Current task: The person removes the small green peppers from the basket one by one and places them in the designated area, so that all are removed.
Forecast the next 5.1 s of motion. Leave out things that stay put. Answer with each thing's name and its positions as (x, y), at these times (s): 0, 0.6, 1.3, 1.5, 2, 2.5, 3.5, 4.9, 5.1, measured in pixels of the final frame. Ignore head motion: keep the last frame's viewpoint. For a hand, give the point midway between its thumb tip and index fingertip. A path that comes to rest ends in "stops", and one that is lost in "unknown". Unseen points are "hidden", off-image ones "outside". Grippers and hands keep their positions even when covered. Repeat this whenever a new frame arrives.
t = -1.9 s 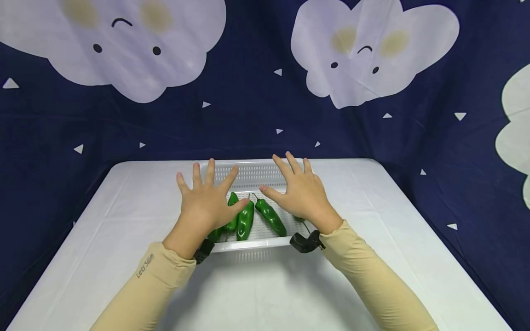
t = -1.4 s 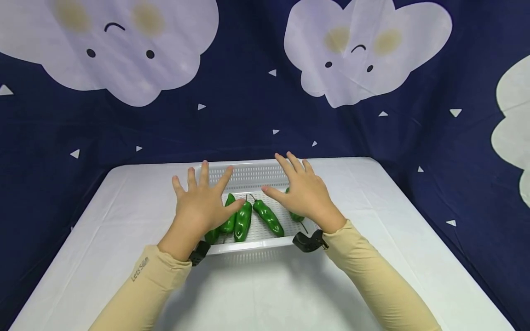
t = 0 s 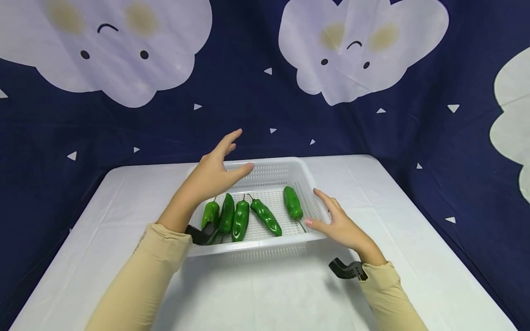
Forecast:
left hand: (248, 148) (279, 155) (295, 179) (295, 185) (299, 196) stops

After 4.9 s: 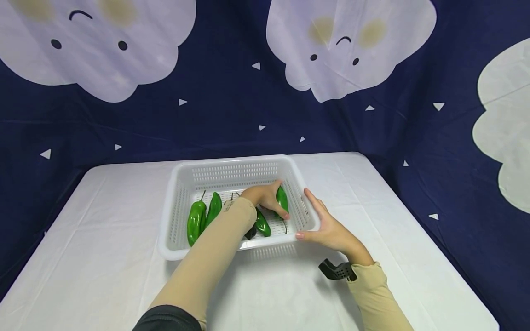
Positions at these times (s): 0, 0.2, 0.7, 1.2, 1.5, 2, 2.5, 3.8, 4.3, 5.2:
small green pepper: (282, 201) (282, 201) (282, 201) (282, 201) (282, 201) (282, 201) (280, 196) (209, 168) (161, 172) (122, 209)
left hand: (287, 197) (286, 197) (287, 197) (287, 197) (287, 197) (286, 197) (288, 197) (214, 161) (164, 163) (124, 203)

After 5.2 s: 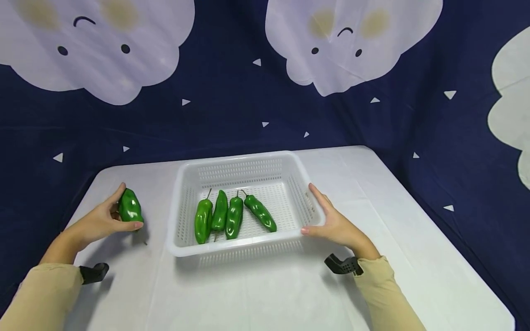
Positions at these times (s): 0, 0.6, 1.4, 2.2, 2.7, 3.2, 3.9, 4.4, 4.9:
small green pepper: (130, 209) (136, 217) (137, 221) stops
left hand: (132, 203) (136, 211) (136, 217) (136, 219) (134, 221) (131, 219) (155, 178) (210, 162) (254, 175)

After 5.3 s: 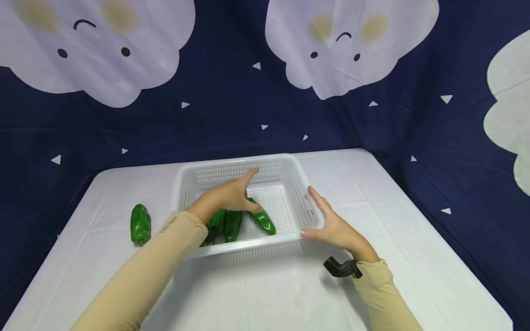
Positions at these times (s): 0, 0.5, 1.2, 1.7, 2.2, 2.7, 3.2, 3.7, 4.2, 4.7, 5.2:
small green pepper: (261, 216) (263, 218) (268, 215) (271, 213) (280, 211) (288, 209) stops
left hand: (261, 189) (264, 202) (271, 209) (276, 207) (284, 206) (291, 203) (292, 201) stops

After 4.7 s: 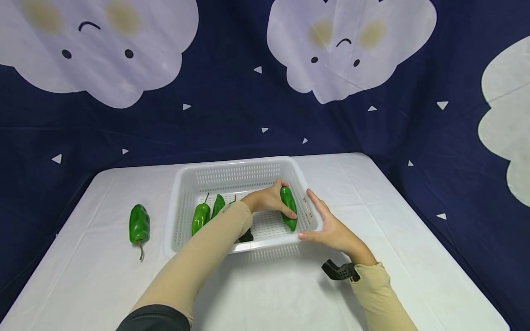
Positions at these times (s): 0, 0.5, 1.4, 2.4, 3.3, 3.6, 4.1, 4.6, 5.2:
small green pepper: (289, 208) (288, 208) (286, 205) (286, 203) (279, 194) (273, 190) (242, 186) (207, 182) (151, 188)
left hand: (293, 202) (293, 201) (291, 199) (291, 196) (285, 187) (278, 182) (249, 176) (212, 171) (153, 176)

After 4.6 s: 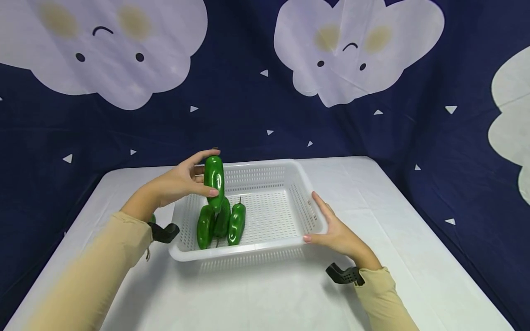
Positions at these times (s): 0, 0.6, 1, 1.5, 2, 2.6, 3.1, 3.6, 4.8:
small green pepper: (214, 183) (157, 190) (143, 201) (148, 212) (161, 222) (159, 229) (157, 225) stops
left hand: (219, 172) (161, 177) (145, 188) (151, 200) (169, 214) (170, 221) (161, 209) (175, 187) (235, 195)

